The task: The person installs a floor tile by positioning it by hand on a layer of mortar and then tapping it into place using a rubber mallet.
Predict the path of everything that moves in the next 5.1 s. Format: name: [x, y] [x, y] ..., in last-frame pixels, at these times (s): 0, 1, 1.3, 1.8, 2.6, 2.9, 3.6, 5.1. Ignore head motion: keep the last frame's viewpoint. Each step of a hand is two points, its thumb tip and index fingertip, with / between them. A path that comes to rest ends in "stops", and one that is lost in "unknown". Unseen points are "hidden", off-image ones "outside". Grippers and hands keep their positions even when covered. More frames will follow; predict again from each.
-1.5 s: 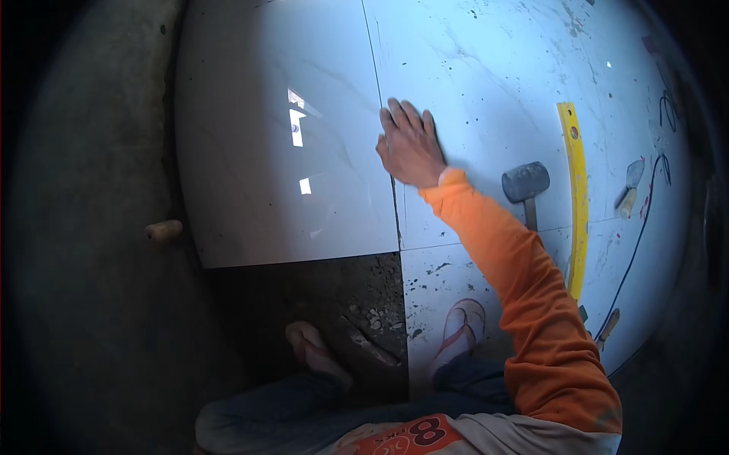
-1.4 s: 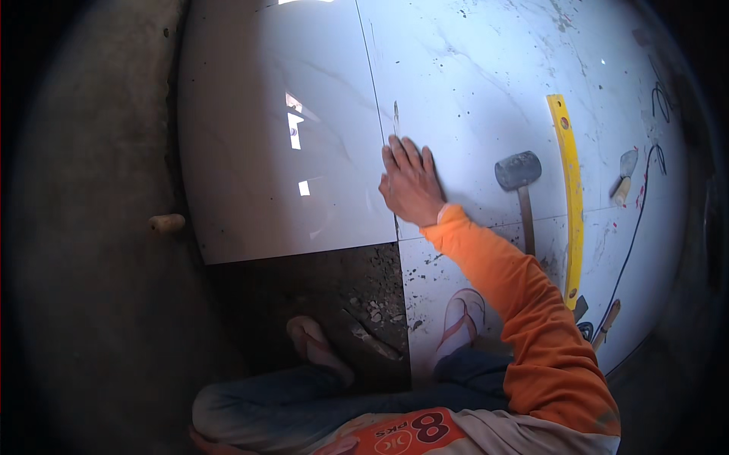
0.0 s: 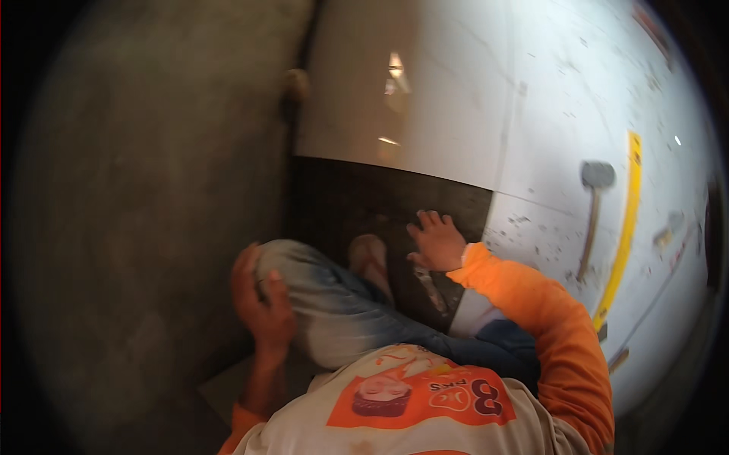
rubber mallet with wooden handle: [596, 191] [596, 191] [596, 191] hidden hidden hidden hidden [573, 97]
left hand: [273, 273]/[258, 249] [233, 271]/[237, 253] [269, 214]/[259, 195] [412, 3]/outside outside outside outside [392, 168]/[394, 190]
right hand: [409, 260]/[415, 233] [289, 185]/[290, 196] [334, 213]/[338, 214] [466, 11]/outside outside outside [532, 10]/outside [593, 147]/[596, 145]

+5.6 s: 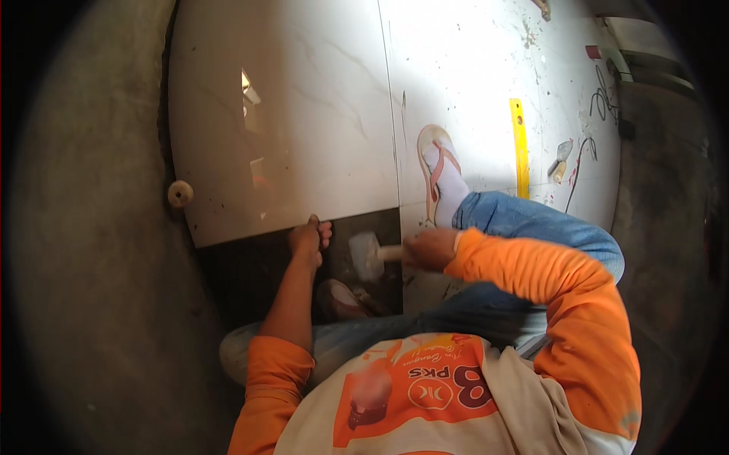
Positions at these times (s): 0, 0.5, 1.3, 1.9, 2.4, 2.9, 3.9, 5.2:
rubber mallet with wooden handle: [378, 255] [381, 252] [376, 246] [534, 295] [451, 19] [235, 32] [295, 72] [308, 62]
left hand: [314, 216]/[323, 221] [314, 218]/[322, 223] [314, 220]/[322, 222] [277, 345]/[251, 343] [270, 103]/[237, 98] [249, 97]/[215, 95] [264, 125]/[223, 120] [279, 116]/[252, 100]
right hand: [409, 265]/[417, 251] [410, 254]/[415, 242] [405, 254]/[412, 242] [567, 315]/[593, 313] [514, 63]/[517, 58] [289, 32]/[310, 32] [329, 67]/[336, 66] [352, 64]/[361, 67]

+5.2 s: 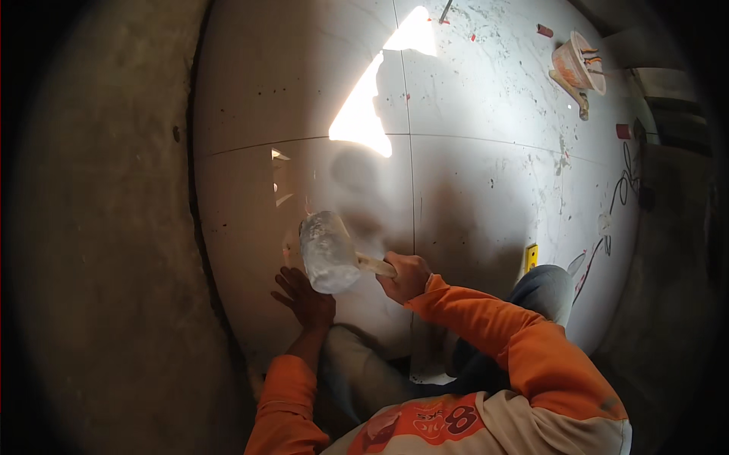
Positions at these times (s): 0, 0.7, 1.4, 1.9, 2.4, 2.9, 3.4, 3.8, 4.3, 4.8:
rubber mallet with wooden handle: [344, 257] [295, 292] [281, 296] [364, 263] [349, 288] [334, 276] [350, 244] [360, 232] [319, 256] [347, 306]
left hand: [319, 284]/[293, 268] [306, 170]/[300, 136] [305, 167]/[296, 132] [300, 168]/[287, 135] [288, 169]/[273, 137] [285, 162]/[267, 130] [289, 157]/[270, 126] [305, 169]/[316, 141] [357, 153]/[367, 125] [315, 145]/[302, 118]
right hand: [384, 265]/[392, 265] [335, 324]/[351, 317] [311, 319]/[330, 321] [381, 294]/[398, 302] [378, 302]/[391, 297] [358, 302]/[371, 296] [364, 265]/[370, 273] [359, 284]/[367, 287] [353, 307]/[366, 305] [370, 348]/[380, 347]

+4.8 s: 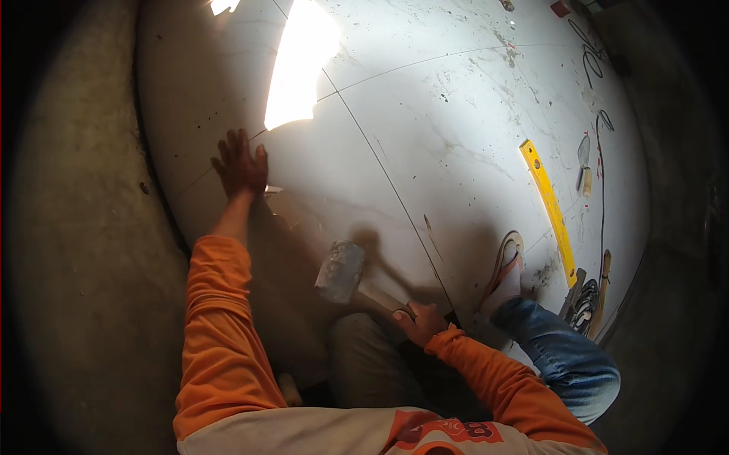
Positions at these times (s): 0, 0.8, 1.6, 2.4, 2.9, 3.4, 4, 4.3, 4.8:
rubber mallet with wooden handle: [352, 282] [303, 303] [273, 297] [291, 237] [293, 314] [301, 209] [319, 249] [334, 245] [365, 217]
left hand: [260, 149]/[238, 133] [204, 204]/[176, 194] [202, 196]/[177, 187] [202, 200]/[180, 186] [213, 205]/[197, 184] [228, 207]/[211, 182] unknown
right hand: [393, 316]/[408, 313] [333, 305]/[353, 292] [326, 295]/[348, 288] [333, 263]/[355, 274] [339, 297]/[353, 279] [347, 262]/[365, 262] [341, 282]/[356, 279] [360, 274]/[378, 273] [387, 283]/[400, 285]

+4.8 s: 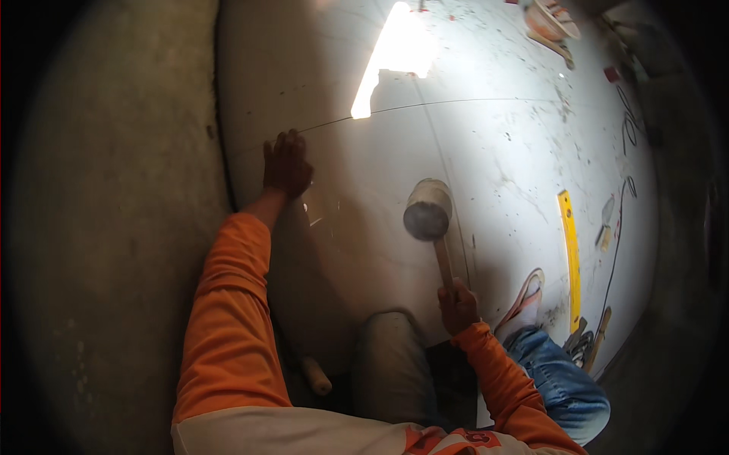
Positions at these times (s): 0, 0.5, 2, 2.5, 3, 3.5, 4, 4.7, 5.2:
rubber mallet with wooden handle: [433, 224] [396, 237] [427, 275] [366, 235] [348, 272] [363, 254] [368, 253] [382, 246] [391, 256]
left hand: [319, 163]/[309, 135] [365, 149]/[359, 118] [274, 158]/[246, 146] [273, 157]/[245, 144] [272, 159]/[245, 145] [286, 162]/[270, 138] [313, 161]/[304, 132] [335, 158]/[333, 128] [335, 158]/[334, 128]
right hand: [440, 287]/[446, 294] [418, 287]/[429, 291] [441, 309]/[442, 317] [407, 279]/[422, 282] [397, 288]/[415, 280] [406, 276]/[423, 273] [410, 273]/[426, 268] [417, 273]/[434, 269] [425, 282]/[440, 276]

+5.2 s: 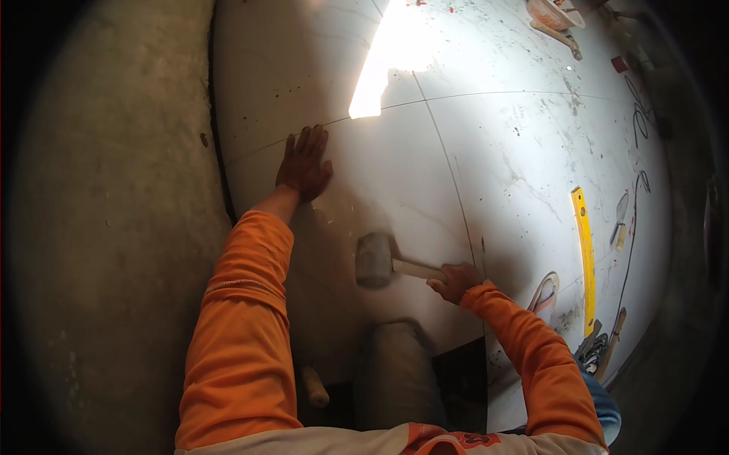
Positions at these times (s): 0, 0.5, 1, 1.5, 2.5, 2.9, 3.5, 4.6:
rubber mallet with wooden handle: [387, 263] [383, 268] [384, 279] [379, 288] [563, 322] [628, 372] [583, 336] [377, 303]
right hand: [423, 289]/[440, 281] [424, 292]/[447, 291] [420, 306]/[439, 299] [421, 304]/[436, 300] [562, 379]/[538, 398] [623, 389]/[593, 400] [569, 353]/[564, 346] [399, 345]/[413, 335]

